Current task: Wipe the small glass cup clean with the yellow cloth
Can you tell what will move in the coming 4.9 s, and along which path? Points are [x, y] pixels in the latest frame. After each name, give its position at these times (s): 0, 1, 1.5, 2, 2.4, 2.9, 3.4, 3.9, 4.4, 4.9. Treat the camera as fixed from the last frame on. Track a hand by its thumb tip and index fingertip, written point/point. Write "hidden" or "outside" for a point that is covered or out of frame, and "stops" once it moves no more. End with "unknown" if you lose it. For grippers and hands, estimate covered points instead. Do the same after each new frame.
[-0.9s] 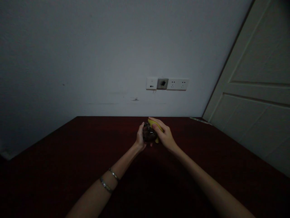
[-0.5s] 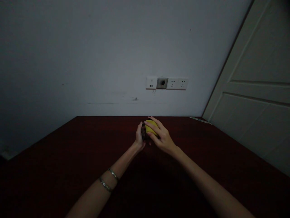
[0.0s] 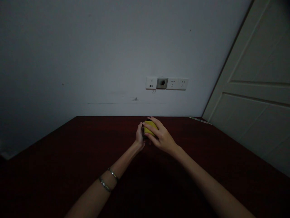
small glass cup: [145, 132] [147, 131] [148, 130] [149, 130] [150, 130] [156, 126] [149, 132] [149, 127] [147, 126] [150, 128]
yellow cloth: [150, 128] [153, 126] [155, 129] [154, 125] [155, 126] [163, 125] [154, 128] [156, 127] [153, 124] [157, 127]
left hand: [142, 123]/[150, 127] [144, 124]/[151, 131] [144, 124]/[151, 132] [144, 124]/[151, 131] [147, 125]/[152, 131] [151, 135]/[151, 117] [153, 145]/[154, 124] [156, 139]/[152, 122] [153, 137]/[149, 120] [156, 140]/[152, 121]
right hand: [147, 134]/[143, 124] [150, 131]/[146, 120] [153, 123]/[150, 116] [151, 127]/[148, 117] [148, 137]/[149, 117] [154, 127]/[157, 112] [149, 137]/[149, 117] [159, 117]/[150, 114] [150, 127]/[149, 112] [153, 118]/[150, 113]

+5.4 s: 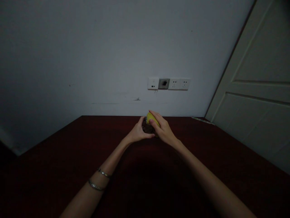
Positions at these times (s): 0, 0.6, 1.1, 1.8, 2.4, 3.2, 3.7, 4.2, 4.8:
small glass cup: [148, 125] [148, 126] [151, 125] [150, 126] [151, 122] [151, 120] [148, 122] stops
yellow cloth: [153, 121] [152, 123] [158, 122] [157, 122] [158, 123] [159, 123] [157, 125] [157, 122] [157, 120]
left hand: [155, 136]/[150, 119] [154, 136]/[151, 119] [156, 133]/[152, 121] [157, 134]/[153, 123] [156, 131]/[154, 119] [159, 127]/[154, 118] [156, 126]/[150, 122] [157, 128]/[151, 121] [158, 130]/[152, 119]
right hand: [151, 121]/[147, 110] [148, 125]/[146, 112] [153, 117]/[149, 112] [153, 120]/[149, 115] [159, 114]/[154, 109] [160, 112]/[155, 107] [154, 115]/[150, 110] [155, 121]/[150, 113] [156, 118]/[150, 112]

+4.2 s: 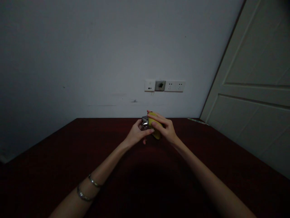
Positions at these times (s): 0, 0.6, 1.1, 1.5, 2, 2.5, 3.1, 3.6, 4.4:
yellow cloth: [155, 125] [154, 122] [156, 126] [155, 123] [157, 123] [149, 122] [150, 123] [152, 121] [150, 124]
left hand: [155, 130]/[148, 123] [156, 133]/[149, 122] [154, 129]/[150, 124] [152, 126]/[152, 126] [154, 137]/[149, 117] [153, 135]/[147, 117] [154, 136]/[147, 117] [154, 136]/[148, 119] [153, 137]/[149, 121]
right hand: [152, 123]/[148, 116] [153, 121]/[148, 115] [154, 124]/[148, 111] [148, 136]/[148, 110] [148, 130]/[150, 110] [148, 127]/[143, 116] [147, 128]/[142, 118] [148, 123]/[143, 114] [146, 130]/[140, 121]

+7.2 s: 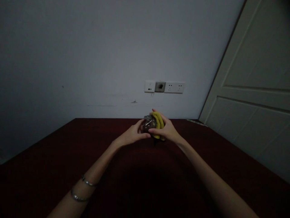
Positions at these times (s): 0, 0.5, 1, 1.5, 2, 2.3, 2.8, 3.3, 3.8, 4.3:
yellow cloth: [158, 125] [153, 127] [155, 126] [152, 122] [149, 125] [157, 128] [154, 123] [152, 125] [155, 127] [154, 127]
left hand: [151, 135]/[150, 122] [152, 137]/[145, 118] [153, 140]/[151, 119] [152, 138]/[150, 121] [152, 136]/[149, 124] [157, 141]/[152, 122] [154, 134]/[150, 122] [152, 135]/[149, 120] [156, 136]/[151, 120] [151, 127]/[151, 128]
right hand: [150, 130]/[152, 109] [151, 122]/[147, 112] [153, 117]/[147, 113] [149, 126]/[143, 117] [144, 131]/[140, 121] [153, 116]/[147, 114] [153, 123]/[148, 116] [147, 130]/[141, 123] [152, 119]/[147, 113] [148, 140]/[148, 113]

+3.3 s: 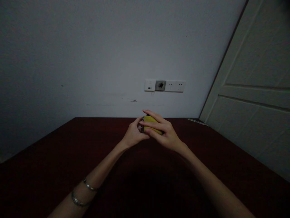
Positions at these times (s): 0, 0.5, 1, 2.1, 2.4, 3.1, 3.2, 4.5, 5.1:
left hand: [153, 135]/[149, 120] [156, 137]/[151, 120] [151, 127]/[151, 128] [153, 137]/[147, 122] [152, 136]/[146, 121] [150, 135]/[146, 120] [151, 136]/[147, 120] [153, 136]/[146, 122] [154, 137]/[145, 121]
right hand: [147, 131]/[141, 123] [153, 119]/[147, 113] [148, 140]/[148, 112] [152, 126]/[148, 113] [145, 133]/[140, 120] [144, 133]/[137, 124] [145, 129]/[140, 120] [149, 127]/[145, 119] [152, 121]/[148, 115]

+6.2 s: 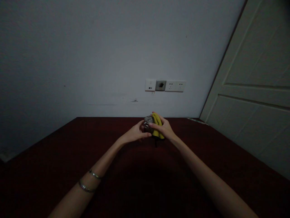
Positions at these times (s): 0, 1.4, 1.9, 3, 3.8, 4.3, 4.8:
small glass cup: [148, 124] [145, 126] [146, 126] [148, 124] [149, 122] [147, 113] [148, 115]
yellow cloth: [157, 126] [150, 122] [151, 120] [157, 127] [159, 124] [157, 120] [157, 120]
left hand: [152, 135]/[150, 123] [152, 134]/[147, 117] [152, 133]/[146, 118] [155, 133]/[147, 119] [157, 131]/[148, 116] [155, 116]/[148, 109] [155, 119]/[149, 115]
right hand: [150, 124]/[152, 112] [146, 125]/[141, 116] [147, 123]/[141, 115] [154, 114]/[149, 112] [159, 110]/[150, 107] [156, 125]/[156, 99] [147, 127]/[153, 102]

